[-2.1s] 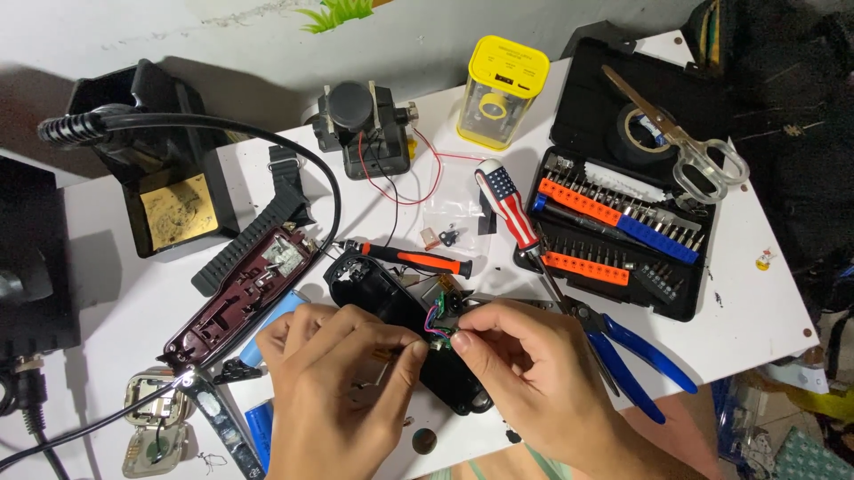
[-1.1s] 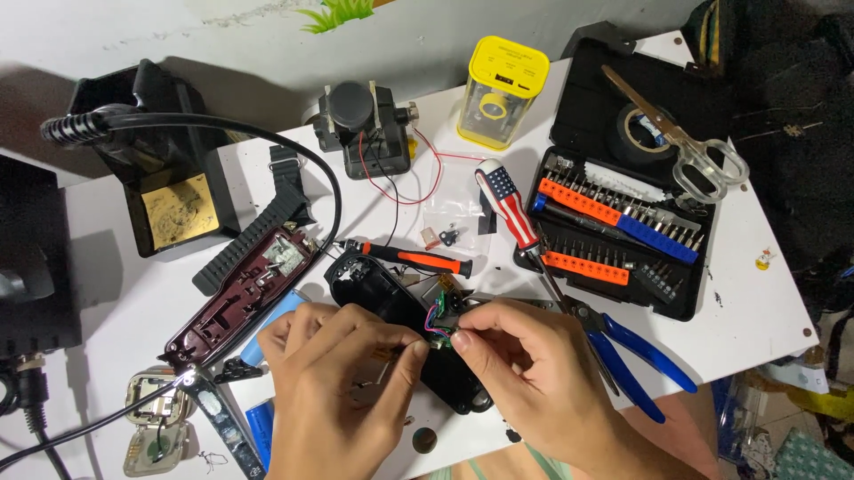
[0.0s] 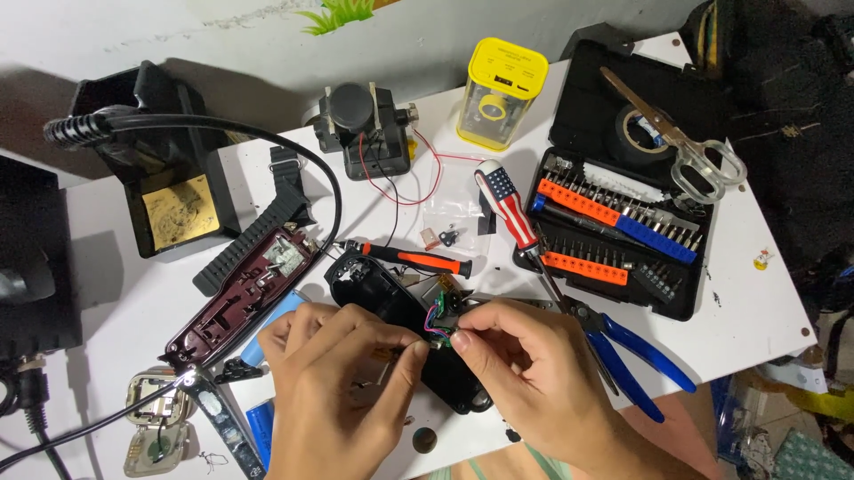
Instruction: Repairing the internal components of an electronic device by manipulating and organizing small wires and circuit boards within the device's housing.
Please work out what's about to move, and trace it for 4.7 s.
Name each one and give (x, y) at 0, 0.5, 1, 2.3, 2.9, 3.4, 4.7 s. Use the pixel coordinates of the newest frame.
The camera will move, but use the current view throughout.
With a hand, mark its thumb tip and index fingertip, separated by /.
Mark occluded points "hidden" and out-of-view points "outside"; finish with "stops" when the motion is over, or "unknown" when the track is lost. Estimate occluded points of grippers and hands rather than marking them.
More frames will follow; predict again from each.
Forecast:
small green circuit board with wires: (439, 339) (439, 339) (439, 339) (445, 332) (460, 338) (434, 345) (434, 345)
small silver battery with yellow tape: (371, 368) (371, 368) (370, 368) (272, 383) outside outside outside
left hand: (422, 346)/(422, 355) (421, 345)/(421, 354) (422, 347)/(421, 354) (329, 352)/(331, 364) outside outside outside
right hand: (458, 337)/(462, 346) (458, 337)/(462, 346) (458, 337)/(462, 346) (462, 338)/(466, 345) (479, 336)/(482, 331) outside outside

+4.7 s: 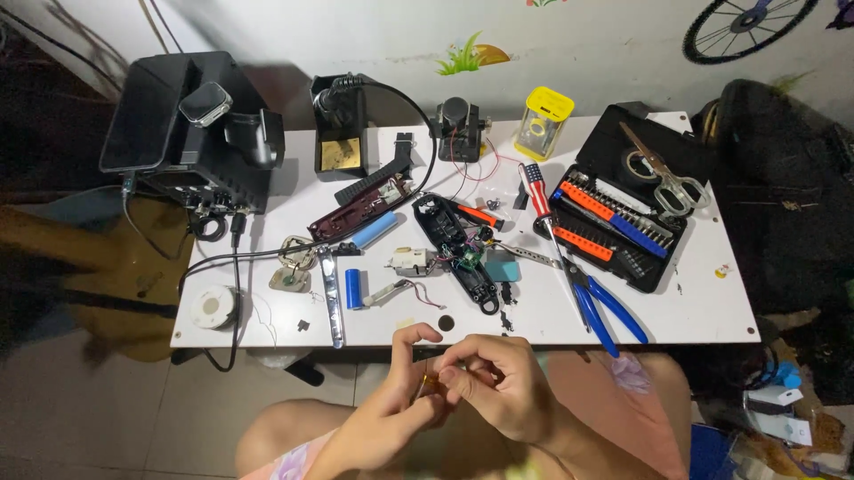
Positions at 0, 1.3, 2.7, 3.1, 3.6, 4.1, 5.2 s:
small silver battery with yellow tape: (427, 383) (433, 366) (414, 363) (411, 362) (417, 360) (413, 334) (433, 277)
left hand: (440, 400)/(443, 346) (463, 376)/(449, 372) (449, 360)/(445, 367) (445, 359)/(443, 368) (447, 357)/(448, 364) (441, 325)/(441, 332) (465, 269)/(468, 268)
right hand: (442, 370)/(437, 369) (459, 359)/(456, 363) (450, 351)/(456, 351) (452, 354)/(457, 354) (459, 350)/(458, 348) (468, 328)/(466, 324) (486, 270)/(484, 271)

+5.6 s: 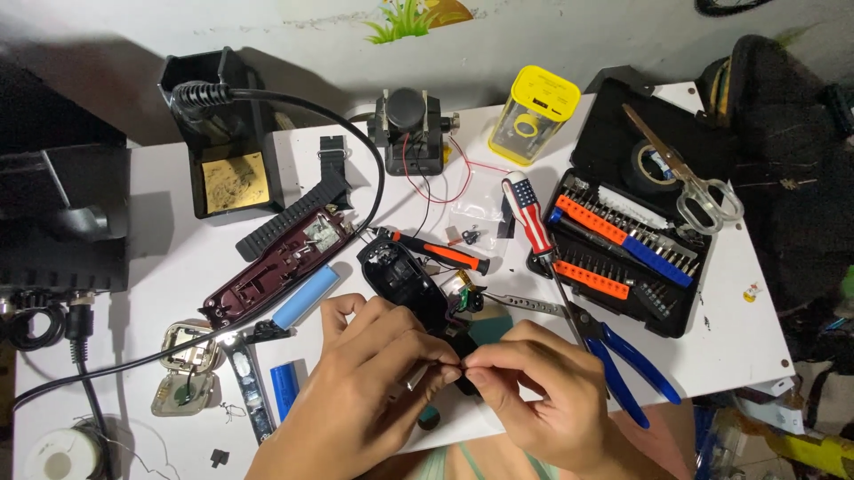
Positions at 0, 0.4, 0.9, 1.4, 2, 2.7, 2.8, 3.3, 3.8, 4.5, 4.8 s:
small silver battery with yellow tape: (406, 384) (407, 387) (402, 388) (404, 388) (378, 375) (394, 345) (396, 343) (400, 346) stops
left hand: (449, 369)/(454, 368) (449, 373)/(454, 372) (453, 373)/(454, 375) (461, 379)/(455, 381) (434, 357)/(436, 356) (435, 333)/(434, 330) (436, 332)/(435, 329) (433, 328)/(434, 322) stops
right hand: (475, 366)/(471, 360) (476, 369)/(472, 365) (466, 380)/(476, 357) (474, 381)/(478, 366) (491, 362)/(490, 346) (480, 331)/(476, 324) stops

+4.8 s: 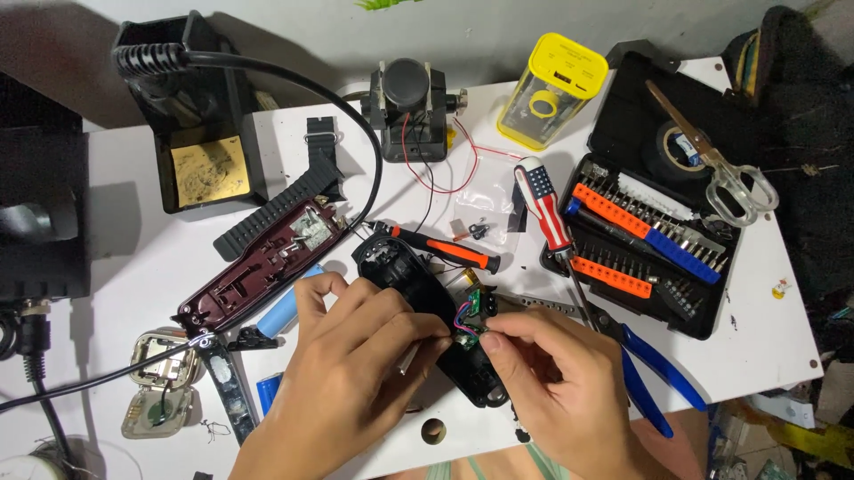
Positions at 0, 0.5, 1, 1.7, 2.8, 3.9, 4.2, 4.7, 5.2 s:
small silver battery with yellow tape: (404, 360) (403, 360) (407, 360) (407, 359) (406, 360) (408, 358) (409, 359) (402, 349) (402, 337)

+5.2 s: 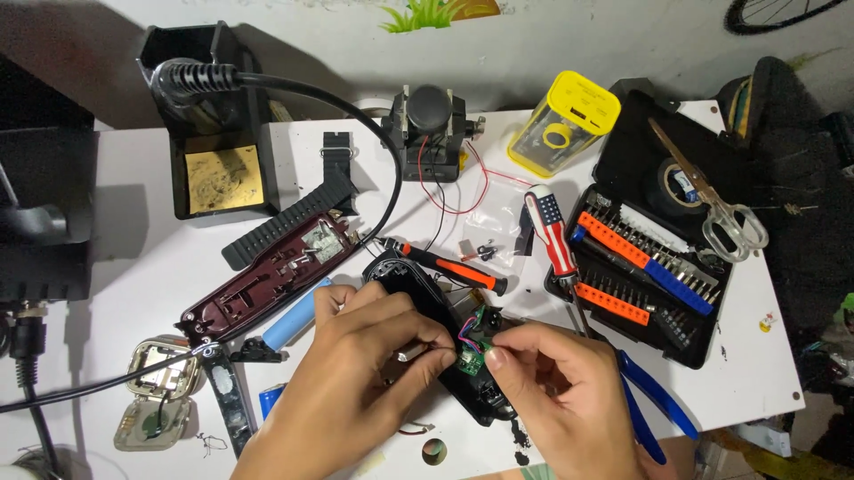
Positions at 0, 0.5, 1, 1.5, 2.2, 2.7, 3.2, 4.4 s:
small silver battery with yellow tape: (408, 355) (408, 354) (406, 354) (406, 352) (408, 353) (407, 356) (407, 358) (331, 325)
left hand: (451, 356)/(451, 355) (451, 356)/(453, 354) (451, 355)/(450, 354) (452, 355)/(450, 355) (452, 354)/(449, 352) (451, 355)/(448, 352) (452, 354)/(449, 352) (391, 320)/(400, 320)

